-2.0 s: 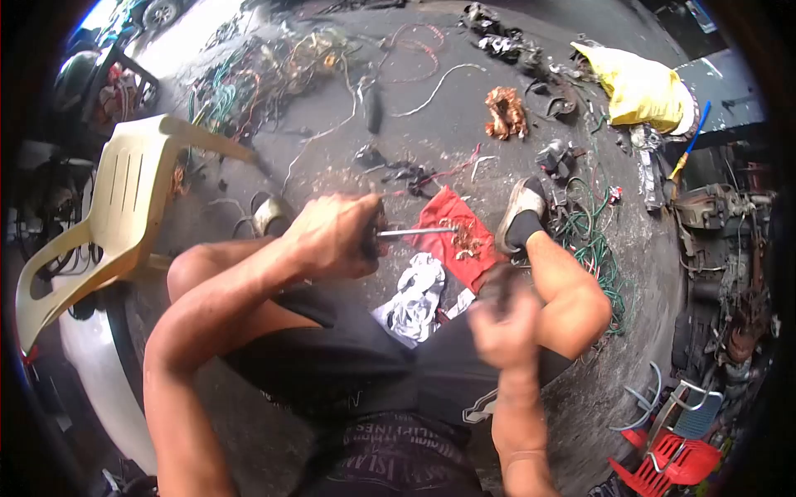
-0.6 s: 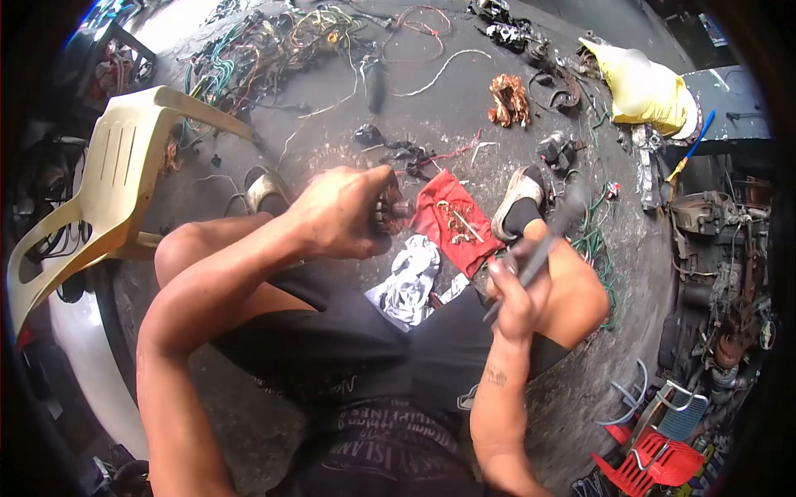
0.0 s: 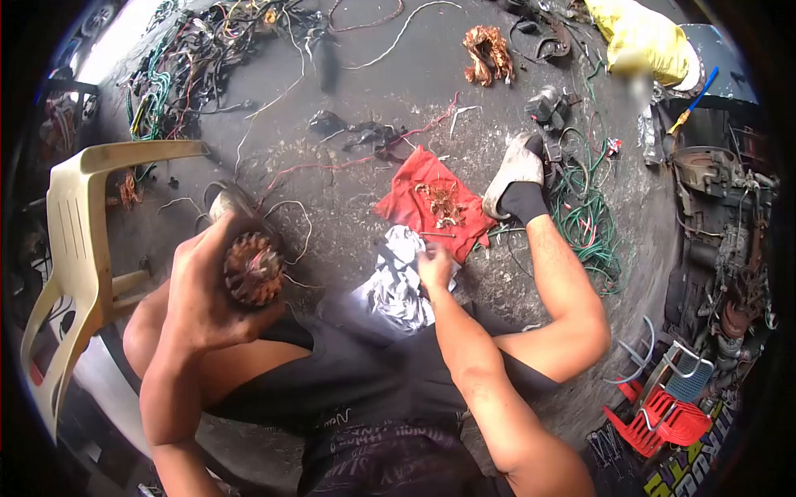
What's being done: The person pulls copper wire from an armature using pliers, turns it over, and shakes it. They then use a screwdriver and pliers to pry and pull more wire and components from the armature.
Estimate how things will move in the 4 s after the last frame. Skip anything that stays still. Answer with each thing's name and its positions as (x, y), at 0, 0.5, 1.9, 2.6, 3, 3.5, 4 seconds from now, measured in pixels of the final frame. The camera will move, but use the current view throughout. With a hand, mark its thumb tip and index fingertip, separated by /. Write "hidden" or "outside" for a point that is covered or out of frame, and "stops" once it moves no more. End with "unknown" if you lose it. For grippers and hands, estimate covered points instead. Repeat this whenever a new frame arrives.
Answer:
copper-wound motor armature: (252, 268) (258, 242) (318, 380) (330, 365) (308, 324) (307, 295) (196, 262)
long steel bolt: (435, 235) (441, 223) (416, 397) (397, 382) (269, 398) hidden (179, 267)
left hand: (272, 293)/(259, 235) (270, 266)/(261, 206) (335, 377)/(297, 332) (332, 361)/(304, 312) (311, 333)/(286, 283) (317, 316)/(293, 270) (222, 279)/(196, 230)
right hand: (421, 251)/(429, 244) (450, 236)/(451, 232) outside (406, 459)/(422, 471) (376, 372)/(370, 380) (339, 338)/(345, 284) (404, 259)/(416, 251)

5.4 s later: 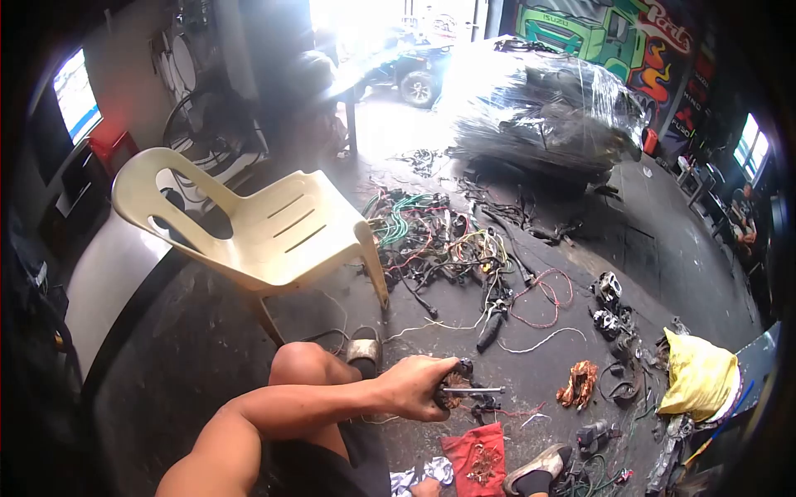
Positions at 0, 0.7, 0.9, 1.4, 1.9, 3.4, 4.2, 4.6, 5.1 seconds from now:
copper-wound motor armature: (448, 390) (434, 376) (433, 384) (441, 400) (440, 420) (431, 434) (438, 429) (474, 440) (503, 444)
large dark steel pliers: hidden (513, 483) (508, 484) outside (558, 468) (489, 472) (587, 492) outside outside
long steel bolt: (474, 390) (446, 370) (447, 378) (464, 405) (464, 431) (457, 443) (464, 442) (496, 451) (525, 456)
left hand: (445, 407)/(452, 377) (437, 394)/(445, 371) (433, 400)/(443, 378) (434, 415)/(444, 387) (430, 433)/(444, 409) (448, 445)/(445, 438) (447, 437)/(447, 429) (484, 451)/(481, 441) (510, 455)/(506, 448)
right hand: (408, 475)/(419, 474) outside outside/(488, 494) outside/(497, 488) (503, 486)/(518, 479) outside/(492, 489) (524, 495)/(538, 486) outside/(512, 496) outside

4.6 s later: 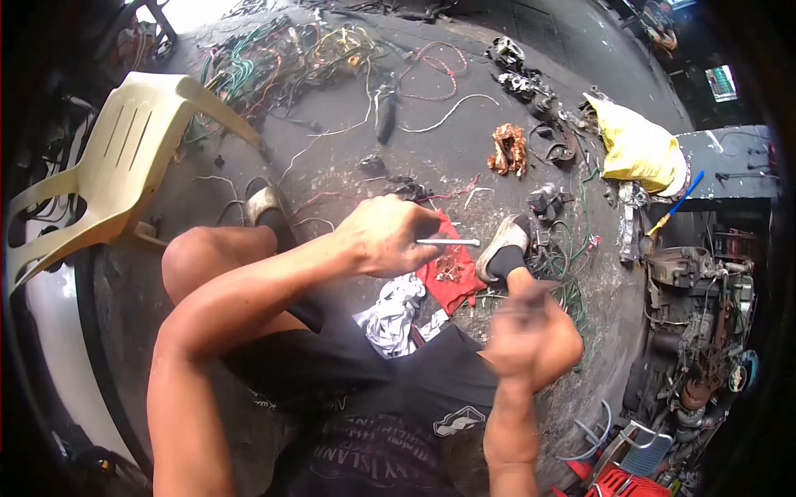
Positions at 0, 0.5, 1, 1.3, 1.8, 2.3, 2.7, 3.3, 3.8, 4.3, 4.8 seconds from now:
copper-wound motor armature: (413, 239) (452, 231) (490, 241) (489, 239) (490, 242) (500, 232) (473, 235) (519, 225) (530, 226) (539, 231) (543, 235)
large dark steel pliers: (525, 304) (609, 303) (551, 335) (572, 327) (642, 323) (618, 309) (605, 290) (550, 234) (679, 282) (562, 256) (671, 281)
long steel bolt: (448, 242) (487, 238) (514, 253) (513, 252) (510, 253) (513, 220) (495, 193) (525, 218) (534, 219) (542, 223) (548, 229)
left hand: (433, 249)/(424, 237) (468, 242)/(459, 235) (499, 257)/(490, 243) (495, 258)/(493, 243) (503, 256)/(493, 239) (531, 251)/(496, 238) (500, 257)/(488, 235) (524, 249)/(532, 212) (529, 244)/(538, 214) (542, 253)/(549, 221) (541, 252)/(547, 221)
right hand: (492, 314)/(496, 293) (552, 315)/(567, 297) (564, 328)/(575, 315) (548, 327)/(557, 314) (570, 324)/(581, 304) (570, 326)/(588, 314) (549, 324)/(569, 309) (566, 291)/(576, 277) (624, 307)/(640, 283) (566, 302)/(578, 291) (600, 296)/(619, 288)

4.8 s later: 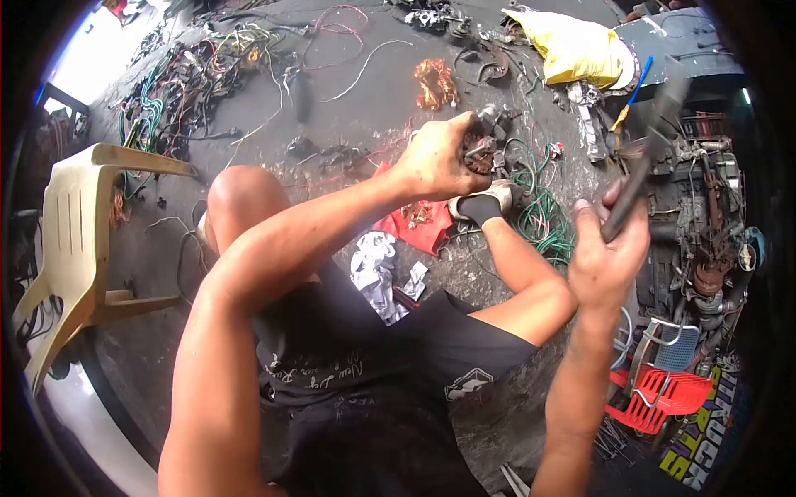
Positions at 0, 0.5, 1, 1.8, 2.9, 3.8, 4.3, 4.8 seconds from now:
copper-wound motor armature: (476, 153) (468, 158) (469, 146) (426, 125) (391, 130) (396, 155) (382, 145) (392, 153)
large dark steel pliers: (642, 162) (500, 164) (598, 166) (477, 225) (463, 217) (426, 204) (427, 228) (426, 245)
long steel bolt: (480, 145) (469, 151) (474, 134) (402, 78) (348, 68) (368, 107) (345, 97) (356, 107)
left hand: (480, 172)/(477, 137) (484, 175)/(477, 136) (478, 165)/(471, 128) (429, 89)/(437, 103) (392, 73)/(394, 81) (394, 101)/(401, 123) (373, 96)/(380, 113) (384, 106)/(390, 125)
right hand: (559, 201)/(581, 185) (519, 218)/(530, 204) (524, 196)/(532, 195) (467, 245)/(465, 222) (424, 222)/(424, 216) (423, 215)/(407, 198) (422, 222)/(412, 215) (433, 227)/(424, 224)

